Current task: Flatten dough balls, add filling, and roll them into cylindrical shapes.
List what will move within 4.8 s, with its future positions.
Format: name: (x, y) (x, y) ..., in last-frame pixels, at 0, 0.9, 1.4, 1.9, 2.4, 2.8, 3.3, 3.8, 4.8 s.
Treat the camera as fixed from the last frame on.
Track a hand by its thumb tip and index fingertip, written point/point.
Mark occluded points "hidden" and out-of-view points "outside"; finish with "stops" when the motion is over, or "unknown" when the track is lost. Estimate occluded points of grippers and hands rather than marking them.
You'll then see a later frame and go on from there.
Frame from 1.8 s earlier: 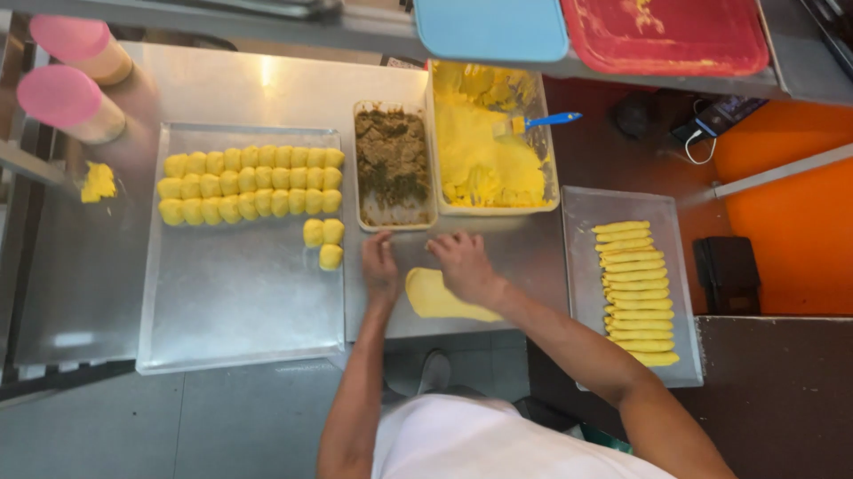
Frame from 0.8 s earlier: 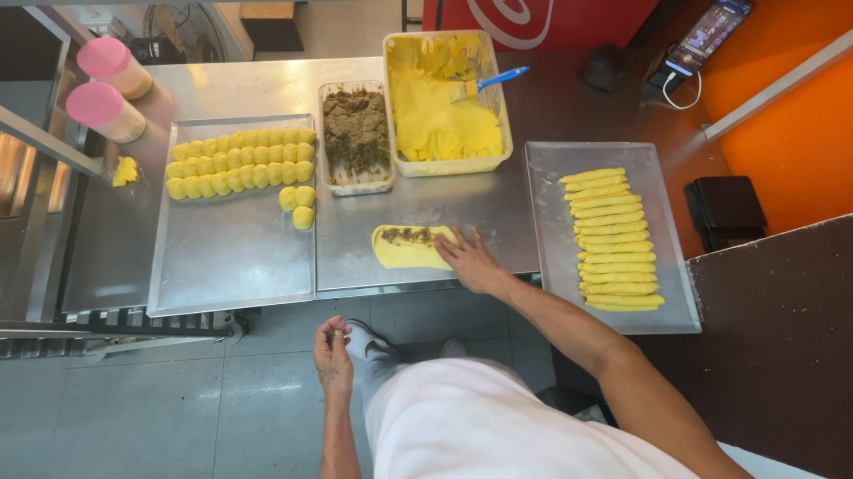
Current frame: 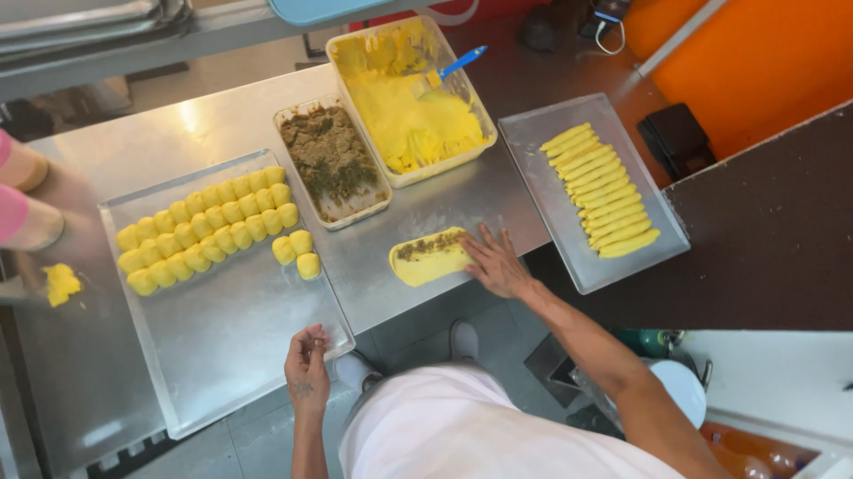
left hand: (317, 339)/(320, 329) (285, 335)/(295, 320) (302, 326)/(312, 315) (278, 356)/(286, 338) (297, 362)/(297, 348) (406, 318)/(407, 306) (383, 305)/(386, 297) (337, 313)/(342, 305) (353, 335)/(360, 328)
right hand: (466, 268)/(461, 239) (400, 263)/(411, 238) (377, 275)/(398, 247) (369, 211)/(350, 201) (378, 217)/(368, 197) (455, 278)/(458, 239) (462, 259)/(465, 239) (439, 273)/(454, 252) (451, 284)/(455, 251)

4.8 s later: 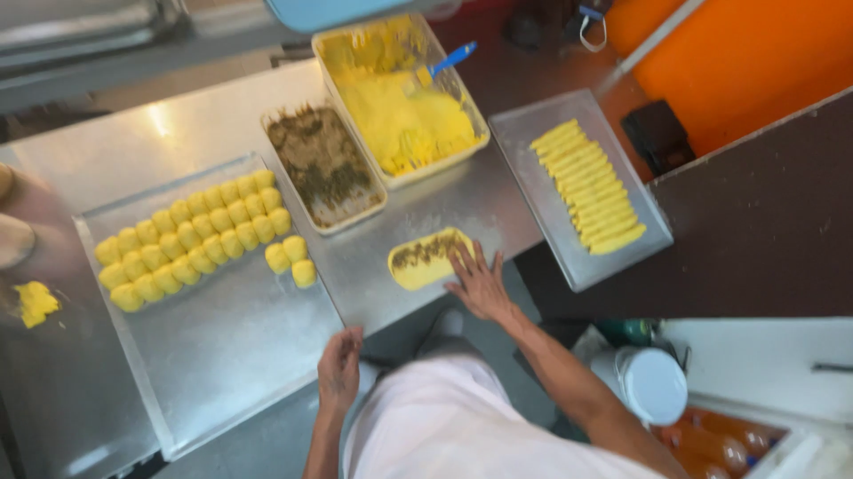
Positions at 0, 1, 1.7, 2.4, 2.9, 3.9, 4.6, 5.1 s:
yellow dough piece: (431, 259) (445, 260) (445, 260) (450, 252) (452, 251) (456, 263) (464, 258) (477, 271)
left hand: (352, 343)/(359, 336) (343, 343)/(345, 332) (346, 347)/(345, 335) (442, 282)/(411, 263) (476, 295)/(442, 278) (497, 317)/(471, 296) (481, 292)/(459, 270) (488, 279)/(486, 269)
right hand: (448, 286)/(451, 253) (350, 233)/(352, 195) (354, 206)/(354, 197) (513, 233)/(506, 218) (510, 222)/(500, 212) (497, 279)/(468, 274) (490, 254)/(467, 251) (508, 255)/(501, 250)

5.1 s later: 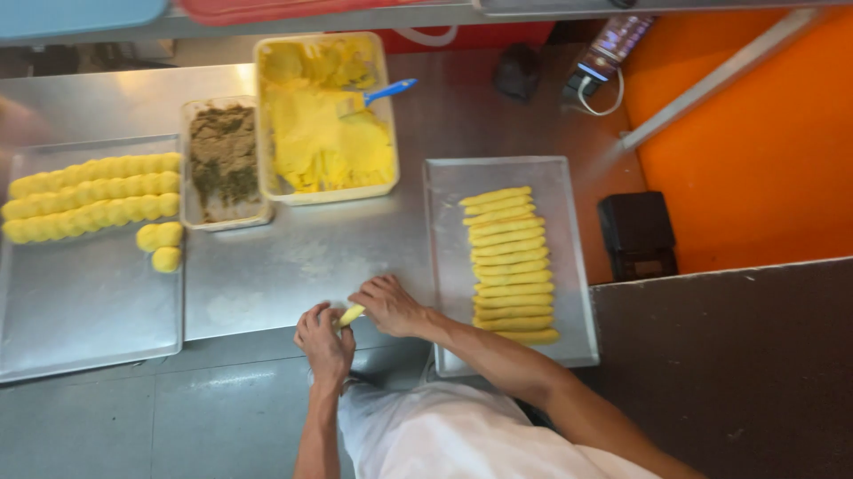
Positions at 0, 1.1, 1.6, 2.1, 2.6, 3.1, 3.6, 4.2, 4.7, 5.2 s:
yellow dough piece: (350, 315) (525, 336) stops
yellow dough piece: (165, 259) (165, 259) (165, 259) (165, 259) (172, 257) (324, 274) (327, 277) (332, 289) stops
right hand: (363, 311)/(353, 303) (455, 242)/(459, 232) (297, 204)/(298, 179) (313, 201)/(307, 196) (324, 204)/(319, 193) (361, 222)/(334, 237) (312, 314)/(318, 285) (328, 318)/(335, 292) (336, 326)/(341, 299) (335, 329)/(343, 301)

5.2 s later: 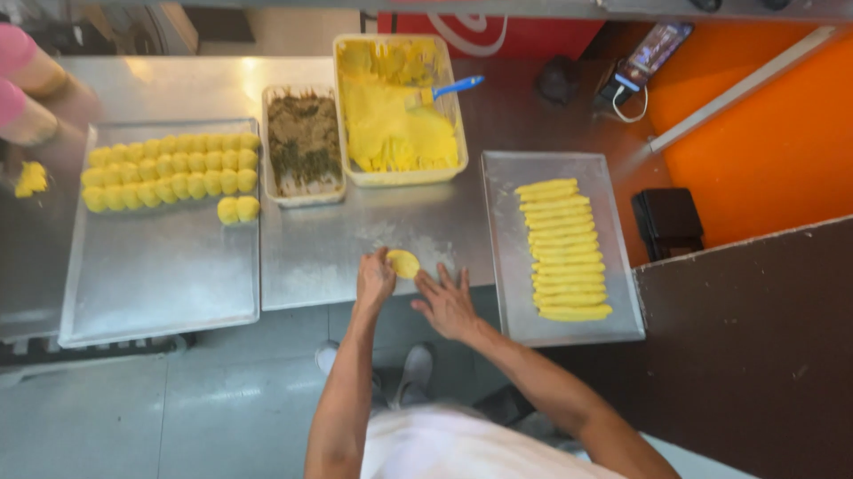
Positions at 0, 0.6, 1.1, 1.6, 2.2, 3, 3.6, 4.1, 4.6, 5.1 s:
yellow dough piece: (403, 263) (401, 267) (394, 269) (379, 271) (383, 275) (367, 274) (388, 272) (381, 276) (374, 264) (368, 265)
left hand: (390, 260)/(388, 250) (393, 266)/(385, 254) (384, 271)/(383, 264) (338, 281)/(336, 270) (363, 281)/(350, 271) (290, 300)/(282, 287) (364, 273)/(358, 262) (373, 284)/(366, 269) (340, 227)/(325, 229) (324, 227)/(308, 213)
right hand: (412, 303)/(415, 279) (412, 299)/(415, 276) (383, 296)/(402, 267) (334, 311)/(336, 278) (376, 298)/(387, 267) (314, 320)/(321, 285) (353, 321)/(352, 285) (368, 282)/(375, 261) (355, 248)/(367, 219) (312, 187)/(302, 159)

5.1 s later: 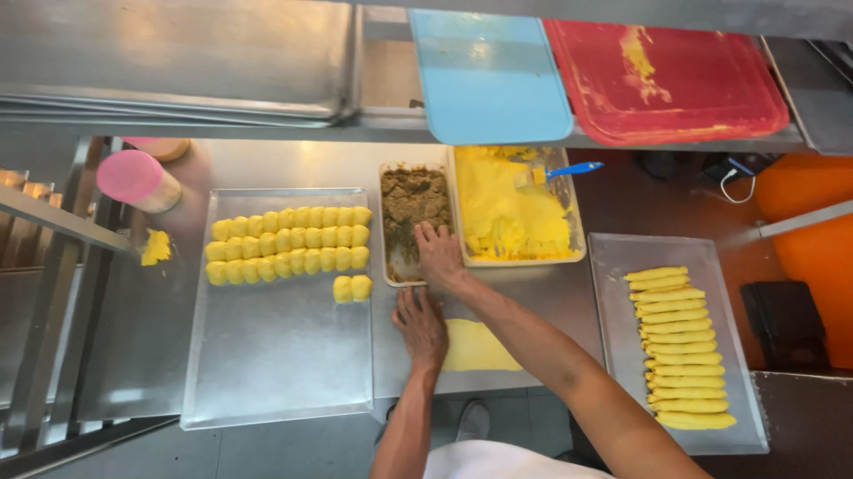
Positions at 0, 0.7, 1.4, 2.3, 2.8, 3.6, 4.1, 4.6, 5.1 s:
left hand: (437, 301)/(423, 287) (430, 299)/(418, 285) (431, 298)/(422, 284) outside (381, 450)/(390, 436) (253, 382)/(259, 371) (343, 355)/(346, 345) (313, 335)/(317, 326) (339, 337)/(342, 329)
right hand: (426, 257)/(418, 229) (421, 252)/(409, 260) (433, 260)/(414, 270) (508, 366)/(481, 339) (514, 351)/(499, 339) (439, 288)/(435, 276) (428, 368)/(450, 333) (450, 365)/(475, 336) (478, 353)/(485, 328)

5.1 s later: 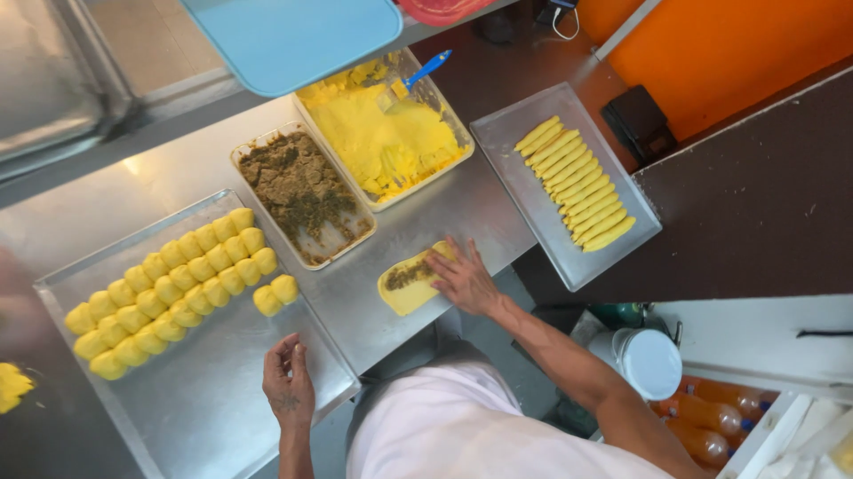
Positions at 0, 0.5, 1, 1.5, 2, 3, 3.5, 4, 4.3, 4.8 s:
left hand: (297, 347)/(296, 338) (387, 343)/(379, 335) (374, 328)/(371, 320) (330, 363)/(330, 353) (336, 358)/(337, 349) (365, 373)/(363, 361) (336, 401)/(336, 383) (340, 407)/(340, 390) (354, 388)/(354, 372) (355, 374)/(355, 360)
right hand: (434, 284)/(428, 259) (477, 273)/(461, 245) (446, 299)/(432, 269) (389, 316)/(384, 288) (408, 306)/(401, 273) (382, 280)/(374, 243) (359, 280)/(350, 237) (377, 270)/(336, 250) (347, 286)/(339, 243) (367, 244)/(354, 237)

